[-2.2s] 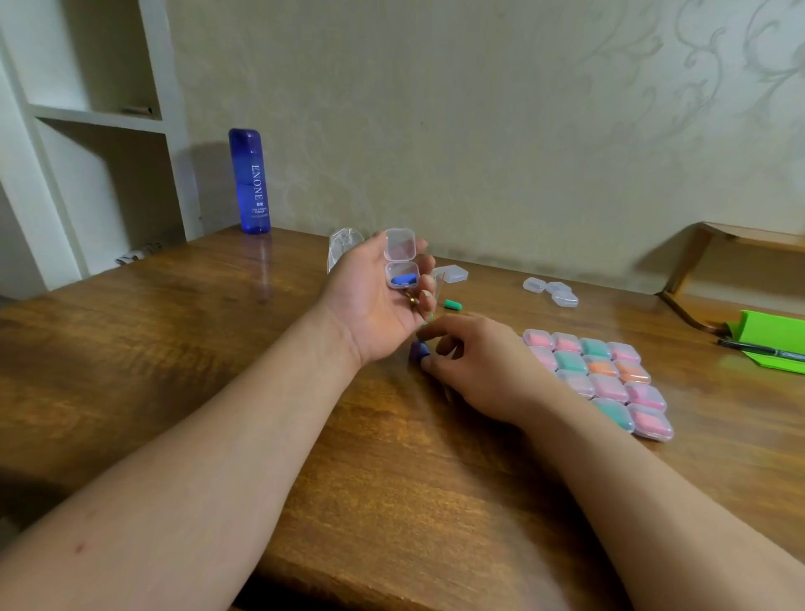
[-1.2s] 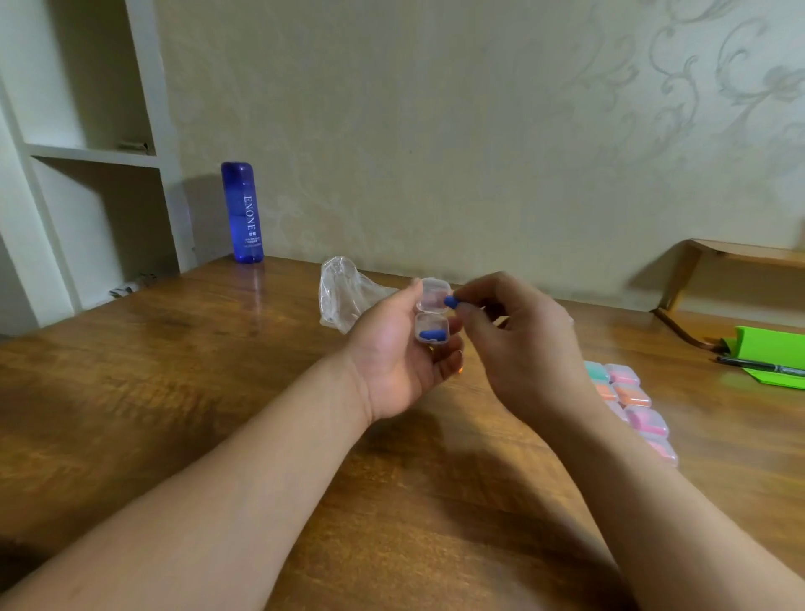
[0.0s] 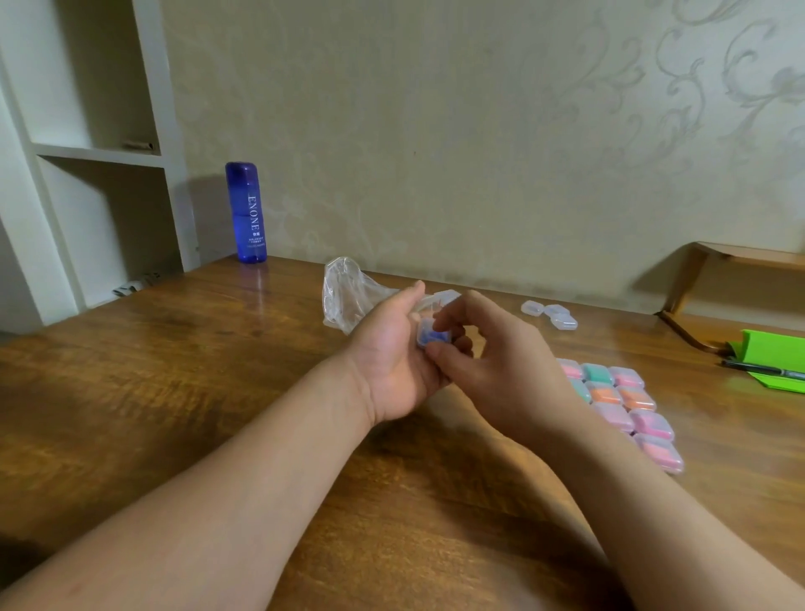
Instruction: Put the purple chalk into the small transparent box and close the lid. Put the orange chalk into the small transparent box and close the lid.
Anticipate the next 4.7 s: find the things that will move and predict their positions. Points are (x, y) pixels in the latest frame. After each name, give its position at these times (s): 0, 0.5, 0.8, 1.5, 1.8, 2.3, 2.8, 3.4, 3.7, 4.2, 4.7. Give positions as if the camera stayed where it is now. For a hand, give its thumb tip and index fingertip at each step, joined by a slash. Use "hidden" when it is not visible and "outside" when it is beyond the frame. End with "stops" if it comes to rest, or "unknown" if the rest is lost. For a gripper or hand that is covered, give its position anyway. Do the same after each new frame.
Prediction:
small transparent box for blue chalk: (434, 331) (440, 332) (453, 339) (576, 410) (580, 437) (574, 442) stops
small transparent box for purple chalk: (532, 307) (532, 307) (532, 307) (532, 307) (532, 307) (532, 307) (532, 307) (491, 284) (493, 301) (475, 297) (477, 308)
left hand: (423, 287)/(468, 314) (453, 314)/(469, 314) (462, 323)/(482, 320) (466, 300)/(477, 302) (462, 305)/(473, 306) (435, 272)/(466, 285) (396, 242)/(425, 260) (451, 265)/(457, 270) (495, 304)/(495, 278) (473, 274)/(482, 320) (480, 310)/(486, 291)
right hand: (433, 344)/(440, 332) (450, 350)/(469, 285) (444, 351)/(450, 302) (564, 434)/(562, 400) (571, 457)/(563, 422) (597, 328)/(590, 317) (532, 305)/(523, 286) (484, 266)/(480, 269) (501, 282)/(489, 304) (478, 304)/(471, 280) (494, 296)/(489, 297)

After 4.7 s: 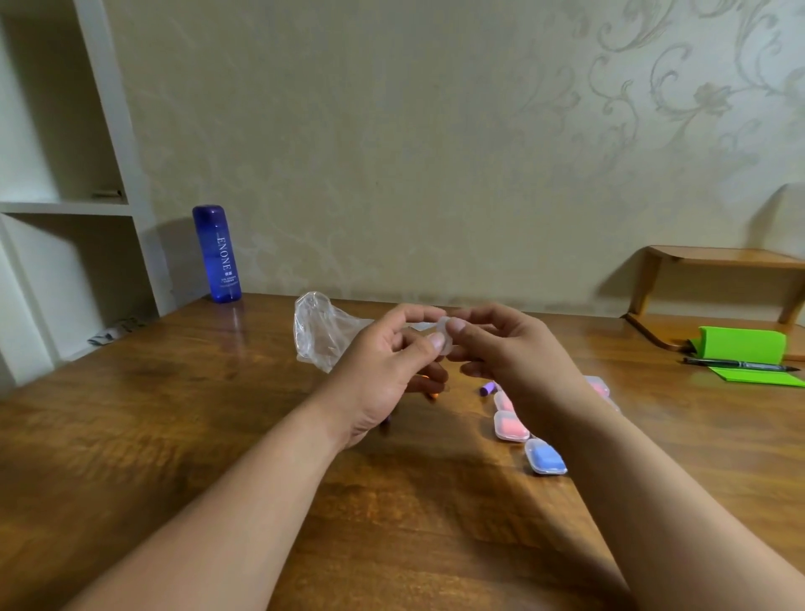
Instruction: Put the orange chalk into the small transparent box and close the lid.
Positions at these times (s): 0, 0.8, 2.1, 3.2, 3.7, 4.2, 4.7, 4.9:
small transparent box for purple chalk: (436, 336) (443, 351) (377, 333) (397, 354) (401, 356) (388, 350) stops
purple chalk piece: (385, 413) (385, 413) (385, 413) (413, 342) (399, 370) (393, 361) stops
left hand: (440, 337)/(445, 317) (437, 346)/(447, 338) (373, 295)/(412, 317) (391, 317)/(426, 334) (398, 320)/(433, 333) (380, 316)/(421, 330) stops
right hand: (452, 323)/(449, 323) (454, 341)/(455, 344) (455, 318)/(444, 325) (424, 344)/(420, 342) (406, 364)/(402, 361) (498, 319)/(482, 316) (482, 378)/(477, 370) (487, 377)/(477, 377)

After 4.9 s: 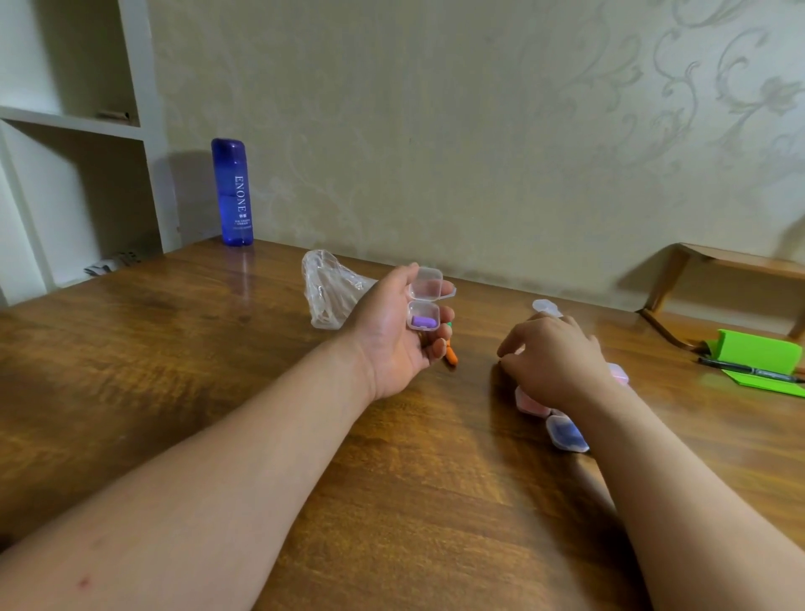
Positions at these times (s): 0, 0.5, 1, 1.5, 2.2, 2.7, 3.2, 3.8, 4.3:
small transparent box for purple chalk: (425, 307) (426, 311) (436, 314) (439, 318) (434, 318) (444, 317) (465, 329) (529, 423) (536, 427)
purple chalk piece: (424, 321) (425, 324) (432, 327) (440, 330) hidden hidden hidden hidden hidden
left hand: (418, 274)/(455, 294) (419, 275)/(455, 297) (427, 282)/(466, 297) (435, 283)/(472, 304) (420, 265)/(473, 307) (458, 314)/(466, 315) (473, 327)/(492, 324) (456, 300)/(459, 303) (449, 293)/(455, 295)
right hand: (508, 351)/(498, 350) (490, 321)/(484, 329) (452, 294)/(448, 292) (452, 294)/(445, 296) (431, 328)/(435, 311) (478, 313)/(484, 272) (463, 342)/(453, 303) (525, 437)/(506, 408) (511, 365)/(511, 357)

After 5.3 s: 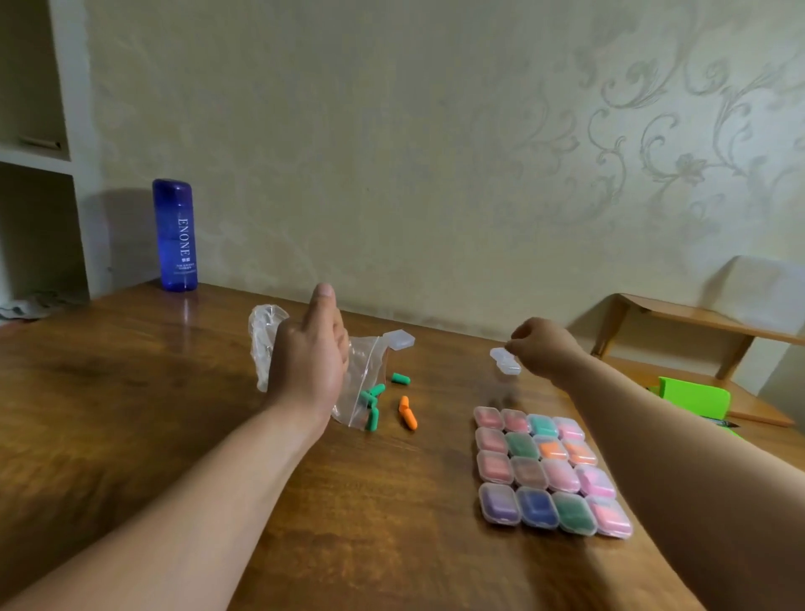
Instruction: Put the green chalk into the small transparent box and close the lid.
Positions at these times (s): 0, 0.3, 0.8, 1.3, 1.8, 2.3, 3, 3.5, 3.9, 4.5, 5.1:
small transparent box for orange chalk: (509, 365) (495, 360) (461, 346) (451, 371) (442, 382) (438, 383) (431, 368) (421, 399) (337, 332) (382, 358) (394, 382)
orange chalk piece: (410, 420) (410, 420) (410, 420) (410, 420) (410, 420) (410, 420) (410, 420) (410, 420) (410, 420) (403, 406) (395, 388)
left hand: (323, 286)/(338, 355) (334, 287)/(345, 359) (428, 339)/(421, 358) (461, 382)/(465, 351) (461, 383)/(461, 364) (446, 386)/(452, 365) (414, 381)/(431, 358) (428, 350)/(459, 387) (329, 300)/(361, 319) (375, 327)/(406, 340) (387, 346)/(435, 363)
right hand: (510, 345)/(514, 342) (502, 369)/(514, 366) (458, 330)/(453, 328) (454, 360)/(456, 367) (448, 364)/(451, 374) (444, 373)/(449, 376) (471, 369)/(457, 366) (450, 355)/(439, 378) (435, 386)/(426, 387) (437, 384)/(432, 369) (400, 392)/(391, 388)

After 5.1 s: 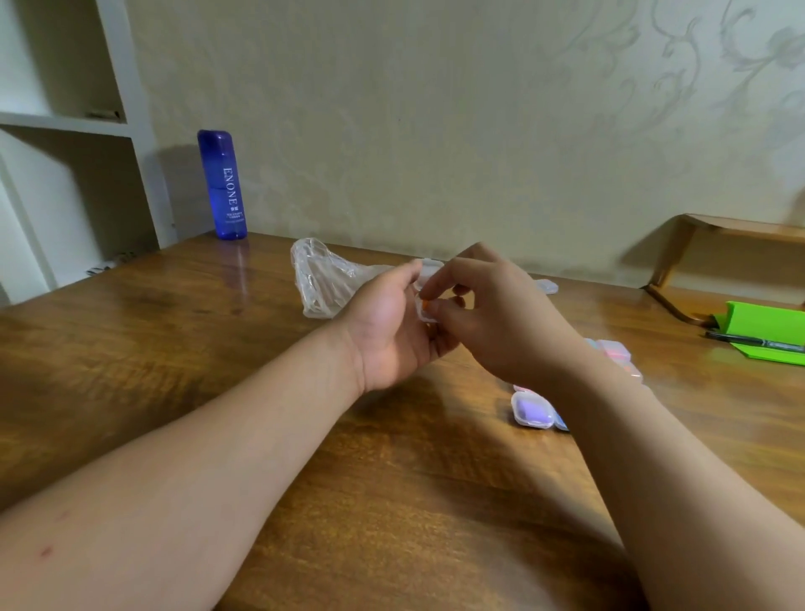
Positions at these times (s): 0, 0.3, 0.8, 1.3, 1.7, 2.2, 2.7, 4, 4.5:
small transparent box for orange chalk: (428, 300) (425, 302) (395, 276) (403, 280) (418, 292) (419, 291) (425, 298) (440, 302) (463, 290)
orange chalk piece: (428, 304) (424, 310) (397, 289) (403, 291) (416, 304) (415, 305) (422, 309) hidden hidden
orange chalk piece: (440, 328) (440, 328) (440, 328) (454, 297) (466, 270) (415, 293) (424, 300) hidden hidden
left hand: (419, 265)/(468, 281) (419, 266)/(462, 280) (391, 250)/(423, 260) (409, 258)/(430, 264) (416, 262)/(449, 278) (410, 260)/(454, 282) (420, 264)/(460, 283) (453, 299)/(462, 305) (448, 275)/(467, 294)
right hand: (432, 306)/(422, 300) (430, 306)/(419, 301) (469, 309)/(450, 300) (449, 322)/(441, 330) (476, 272)/(469, 263) (425, 288)/(416, 276) (469, 262)/(452, 259) (477, 256)/(469, 266) (465, 298)/(465, 268)

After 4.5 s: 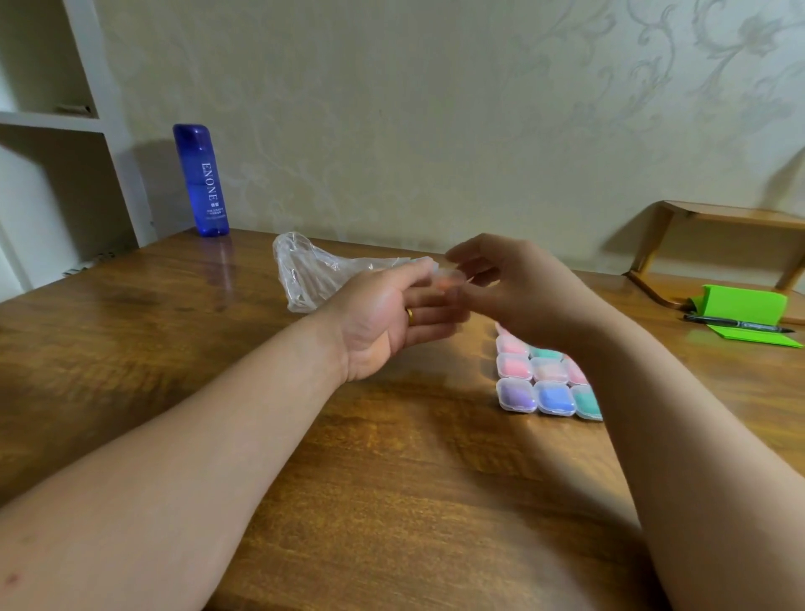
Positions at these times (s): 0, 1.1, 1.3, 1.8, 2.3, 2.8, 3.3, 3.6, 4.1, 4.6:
small transparent box for orange chalk: (447, 280) (480, 339) stops
small empty transparent box: (528, 274) (528, 274) (528, 274) (521, 277) (480, 259) (465, 267) (451, 271) (455, 276) (450, 283) (442, 278)
left hand: (430, 265)/(450, 284) (422, 206)/(440, 219) (430, 195)/(443, 205) (407, 198)/(422, 207) (415, 208)/(426, 216) (466, 267)/(470, 252) (457, 272)/(458, 249) (465, 273)/(469, 252) (453, 278)/(476, 266) (427, 263)/(454, 259)
right hand: (448, 287)/(447, 257) (487, 270)/(487, 275) (544, 246)/(530, 241) (521, 280)/(516, 267) (475, 240)/(474, 246) (475, 235)/(454, 273) (464, 246)/(456, 270) (464, 257)/(461, 277) (459, 262)/(460, 280) (466, 266)/(462, 279)

